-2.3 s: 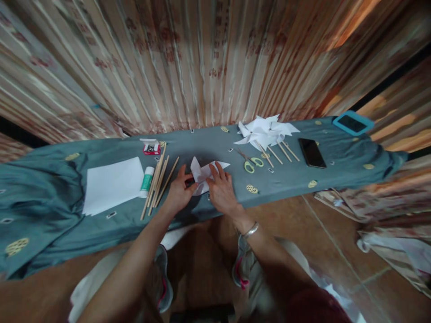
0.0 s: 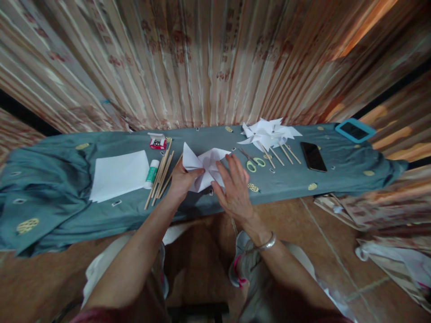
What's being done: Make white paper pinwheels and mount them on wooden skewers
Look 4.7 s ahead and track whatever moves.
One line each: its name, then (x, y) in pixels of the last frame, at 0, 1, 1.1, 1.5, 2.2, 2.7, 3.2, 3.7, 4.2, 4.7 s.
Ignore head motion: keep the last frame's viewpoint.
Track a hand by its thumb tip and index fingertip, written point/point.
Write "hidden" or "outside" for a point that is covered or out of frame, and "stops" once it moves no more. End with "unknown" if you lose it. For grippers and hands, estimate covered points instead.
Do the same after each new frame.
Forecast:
white paper pinwheel: (205, 169) (206, 177) (206, 178) (207, 178) (204, 183) (193, 171) (198, 171) stops
left hand: (205, 170)/(198, 164) (204, 181)/(199, 167) (204, 180)/(199, 167) (206, 181)/(200, 170) (205, 187)/(199, 184) (196, 173)/(190, 169) (199, 173)/(194, 169) stops
right hand: (215, 183)/(216, 164) (205, 182)/(211, 172) (205, 182)/(211, 173) (207, 181)/(211, 174) (203, 187)/(205, 177) (209, 179)/(209, 175) (206, 181)/(207, 182) stops

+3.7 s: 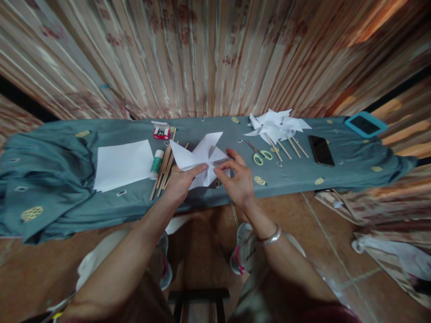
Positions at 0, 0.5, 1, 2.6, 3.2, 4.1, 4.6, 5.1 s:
white paper pinwheel: (205, 162) (205, 162) (205, 162) (205, 170) (122, 144) (98, 146) (111, 146) (156, 149)
left hand: (208, 165)/(203, 160) (208, 164)/(201, 161) (208, 163)/(201, 160) (203, 171)/(194, 168) (125, 145)/(117, 143) (101, 148)/(97, 148) (112, 147)/(109, 148) (157, 150)/(154, 152)
right hand: (216, 169)/(216, 172) (215, 169)/(216, 172) (215, 170)/(215, 172) (209, 169)/(213, 157) (181, 158)/(177, 159) (160, 139)/(160, 142) (158, 133)/(159, 136) (172, 146)/(176, 144)

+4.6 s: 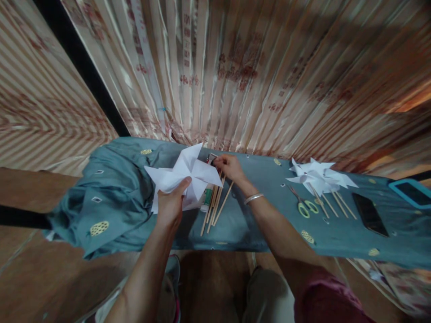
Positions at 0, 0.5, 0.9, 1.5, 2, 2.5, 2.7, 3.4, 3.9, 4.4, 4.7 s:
white paper pinwheel: (187, 175) (222, 184) (252, 192) (264, 195) (264, 197) (264, 197) (264, 198) (263, 199) (263, 199) stops
metal thumbtack: hidden (249, 192) (260, 200) (272, 200) (272, 201) (273, 201) (272, 202) (270, 202) (265, 203) stops
left hand: (191, 177)/(182, 175) (226, 187)/(216, 185) (254, 196)/(243, 190) (270, 199)/(258, 194) (271, 200)/(259, 194) (270, 201)/(260, 195) (269, 201)/(259, 196) (271, 204)/(258, 196) (270, 204)/(255, 196) stops
right hand: (214, 162)/(213, 165) (252, 192)/(252, 189) (260, 204)/(259, 204) (274, 203)/(275, 204) (276, 203)/(274, 203) (276, 203)/(274, 203) (274, 203)/(273, 203) (270, 203)/(270, 205) (270, 204)/(274, 183) (270, 206)/(272, 186) (268, 205)/(271, 188)

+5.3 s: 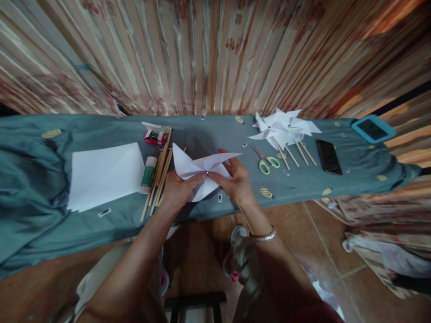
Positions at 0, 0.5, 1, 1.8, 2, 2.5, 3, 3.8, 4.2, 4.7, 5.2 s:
white paper pinwheel: (205, 171) (204, 172) (205, 171) (203, 172) (203, 171) (203, 173) (202, 179) (215, 172) (214, 169) (215, 175) (212, 184)
wooden skewer: (171, 177) (171, 177) (171, 177) (171, 177) (171, 177) (171, 177) (171, 177) (177, 175) (184, 171) (182, 174) (196, 191)
metal thumbtack: (207, 173) (206, 173) (206, 174) (205, 175) (204, 173) (205, 176) (205, 180) (219, 172) (219, 170) (219, 175) hidden
left hand: (208, 174)/(201, 168) (206, 174)/(198, 169) (205, 174)/(198, 169) (202, 175)/(195, 170) (203, 173)/(195, 169) (204, 177)/(196, 170) (205, 181)/(199, 173) (179, 172)/(186, 163) (196, 166)/(196, 165) (187, 160)/(186, 154) (206, 185)/(202, 180)
right hand: (208, 173)/(216, 152) (205, 173)/(213, 158) (205, 173)/(214, 160) (204, 174)/(212, 161) (205, 173)/(213, 160) (205, 175)/(212, 161) (206, 180)/(211, 166) (220, 173)/(224, 162) (221, 170)/(226, 156) (219, 177)/(221, 165) (222, 185)/(221, 179)

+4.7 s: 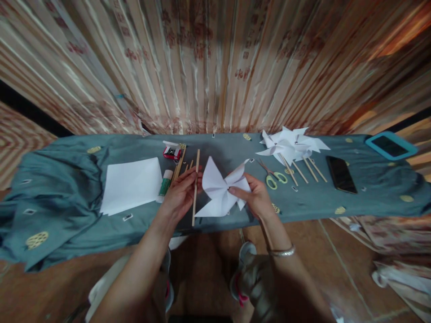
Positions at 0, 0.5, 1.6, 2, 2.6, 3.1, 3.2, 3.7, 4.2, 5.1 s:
white paper pinwheel: (224, 188) (221, 197) (222, 219) (222, 217) (221, 216) (219, 214) (219, 218) (216, 210) (222, 217) (203, 177)
wooden skewer: (196, 187) (207, 202) (215, 211) (216, 207) (215, 207) (215, 207) (215, 204) (213, 202) (205, 191) (185, 170)
metal thumbtack: (228, 188) hidden hidden hidden hidden hidden hidden hidden hidden (207, 176)
left hand: (201, 174)/(199, 169) (216, 197)/(213, 193) (222, 210)/(223, 205) (222, 206)/(222, 206) (220, 209)/(214, 213) (218, 208)/(218, 206) (221, 206)/(220, 205) (215, 207)/(215, 201) (210, 186)/(206, 187) (203, 170)/(202, 172)
right hand: (228, 190)/(229, 180) (230, 198)/(229, 192) (244, 221)/(233, 199) (236, 222)/(233, 197) (235, 220)/(232, 197) (238, 216)/(229, 200) (239, 216)/(228, 202) (233, 216)/(228, 198) (234, 209)/(227, 197) (208, 178)/(205, 169)

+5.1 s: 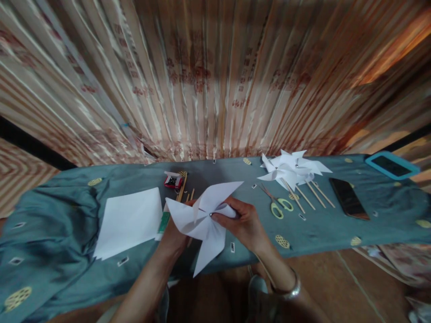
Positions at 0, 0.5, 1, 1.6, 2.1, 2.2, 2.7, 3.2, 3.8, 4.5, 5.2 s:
white paper pinwheel: (207, 215) (217, 215) (223, 218) (223, 215) (229, 211) (231, 208) (230, 205) (224, 213) (220, 211) (212, 216) (215, 220)
wooden skewer: (188, 211) (179, 202) (180, 209) (174, 213) (187, 219) (192, 221) (223, 211) (225, 199) (227, 204) (230, 209) (230, 209)
metal thumbtack: (211, 214) (219, 217) (226, 221) (226, 216) (232, 211) (234, 208) (233, 206) (226, 215) (221, 212) (222, 217) (226, 224)
left hand: (207, 210)/(206, 209) (193, 199)/(194, 200) (206, 211)/(190, 186) (198, 204)/(190, 189) (198, 203)/(197, 196) (200, 202)/(194, 192) (211, 202)/(217, 200) (230, 223)/(224, 213) (223, 214)/(216, 204) (222, 218)/(217, 215) (224, 227)/(221, 223)
right hand: (212, 217)/(209, 206) (221, 219)/(219, 211) (227, 224)/(224, 216) (227, 220)/(229, 213) (234, 215)/(236, 209) (236, 212)/(237, 206) (235, 209)/(235, 204) (227, 218)/(228, 207) (242, 207)/(244, 194) (226, 219)/(219, 217) (229, 225)/(226, 227)

